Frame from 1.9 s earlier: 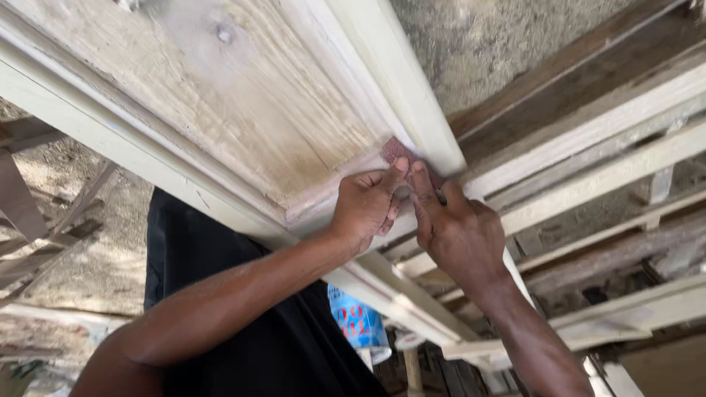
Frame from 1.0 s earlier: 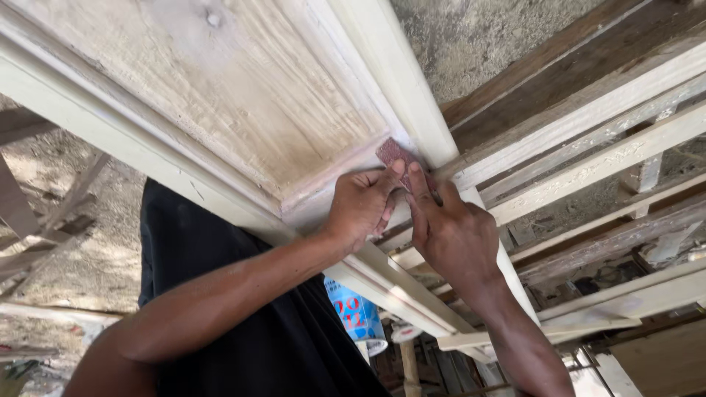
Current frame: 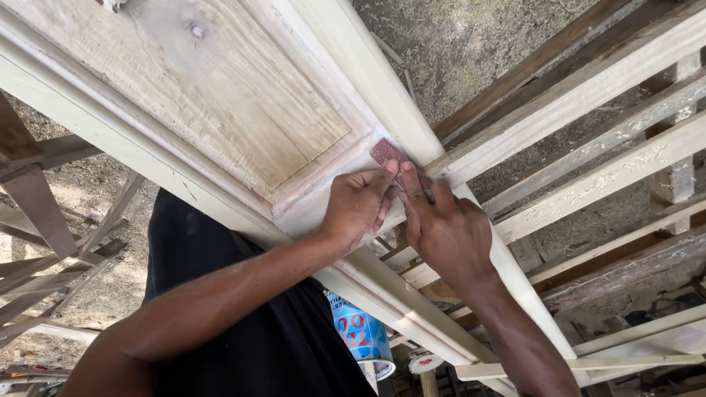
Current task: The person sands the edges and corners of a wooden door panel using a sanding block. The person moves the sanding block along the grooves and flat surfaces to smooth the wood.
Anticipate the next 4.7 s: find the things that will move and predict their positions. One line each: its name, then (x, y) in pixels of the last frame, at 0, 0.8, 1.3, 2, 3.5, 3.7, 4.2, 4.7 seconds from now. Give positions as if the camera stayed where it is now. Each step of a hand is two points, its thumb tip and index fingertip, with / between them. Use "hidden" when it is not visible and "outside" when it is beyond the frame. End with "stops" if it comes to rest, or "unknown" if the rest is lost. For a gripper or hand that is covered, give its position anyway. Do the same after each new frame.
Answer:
red sandpaper-covered sanding block: (399, 168) (396, 165) (399, 171) (388, 176) (394, 164) (398, 163) (401, 165) (403, 172)
right hand: (406, 200)/(405, 167) (397, 196)/(403, 165) (398, 198)/(404, 170) (388, 200)/(393, 172) (401, 191)/(401, 156) (404, 192)/(404, 158) (408, 193)/(408, 159) (415, 206)/(415, 170)

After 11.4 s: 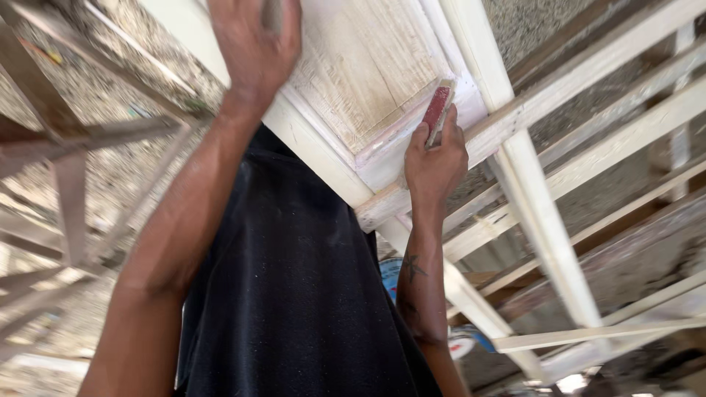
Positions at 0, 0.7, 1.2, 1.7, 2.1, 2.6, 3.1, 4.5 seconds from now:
red sandpaper-covered sanding block: (436, 114) (459, 111) (472, 114) (469, 111) (472, 115) (472, 107) (458, 117) (465, 115)
right hand: (424, 128)/(454, 107) (436, 137)/(449, 132) (439, 128)/(453, 133) (430, 138)/(458, 132) (437, 138)/(467, 138) (439, 131)/(463, 131) (425, 131)/(434, 135) (440, 128)/(446, 130)

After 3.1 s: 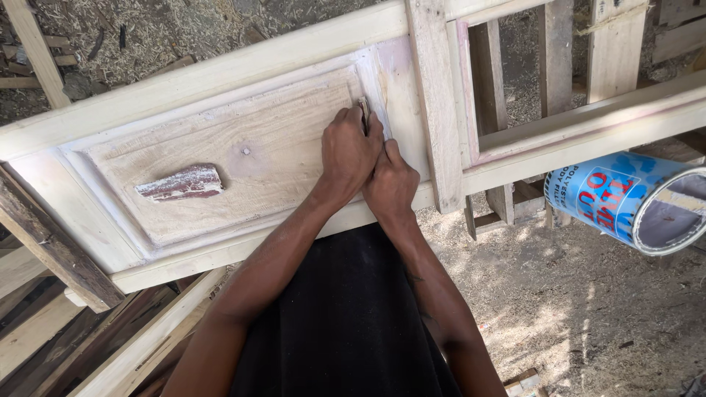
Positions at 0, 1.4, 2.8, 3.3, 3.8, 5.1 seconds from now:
red sandpaper-covered sanding block: (367, 125) (369, 117) (364, 96) (366, 96) (367, 97) (359, 107)
left hand: (373, 114)/(364, 122) (374, 103)/(365, 111) (374, 87)/(361, 85) (372, 81)/(361, 90) (372, 85)/(362, 95) (365, 92)/(359, 104)
right hand: (364, 158)/(373, 152) (365, 147)/(374, 140) (365, 131)/(372, 124) (372, 129)/(372, 121) (369, 128)/(369, 127) (374, 142)/(368, 134)

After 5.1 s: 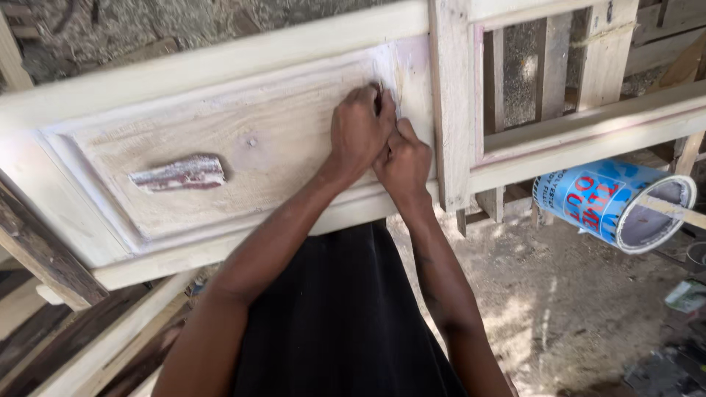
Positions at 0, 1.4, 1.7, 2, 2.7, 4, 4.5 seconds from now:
red sandpaper-covered sanding block: (379, 110) (391, 126) (394, 131) (395, 138) (393, 136) (393, 153) (401, 160)
left hand: (389, 97)/(380, 108) (398, 106)/(386, 108) (403, 111)/(389, 115) (403, 126)/(389, 125) (402, 125)/(388, 133) (396, 165)/(385, 147) (406, 170)/(395, 149)
right hand: (390, 146)/(385, 138) (395, 150)/(392, 141) (395, 148)/(393, 144) (397, 158)/(398, 157) (401, 162)/(397, 156) (402, 174)/(402, 157) (408, 174)/(408, 159)

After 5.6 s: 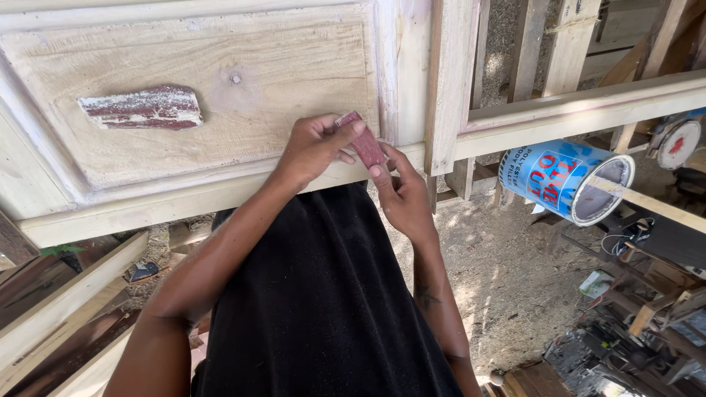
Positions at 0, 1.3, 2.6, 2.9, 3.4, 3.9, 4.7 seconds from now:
red sandpaper-covered sanding block: (363, 141) (363, 157) outside outside outside outside outside
left hand: (359, 126)/(360, 132) (346, 149)/(354, 141) (18, 222)/(14, 208) outside outside outside outside
right hand: (375, 170)/(376, 148) (392, 168)/(380, 142) outside outside outside outside outside

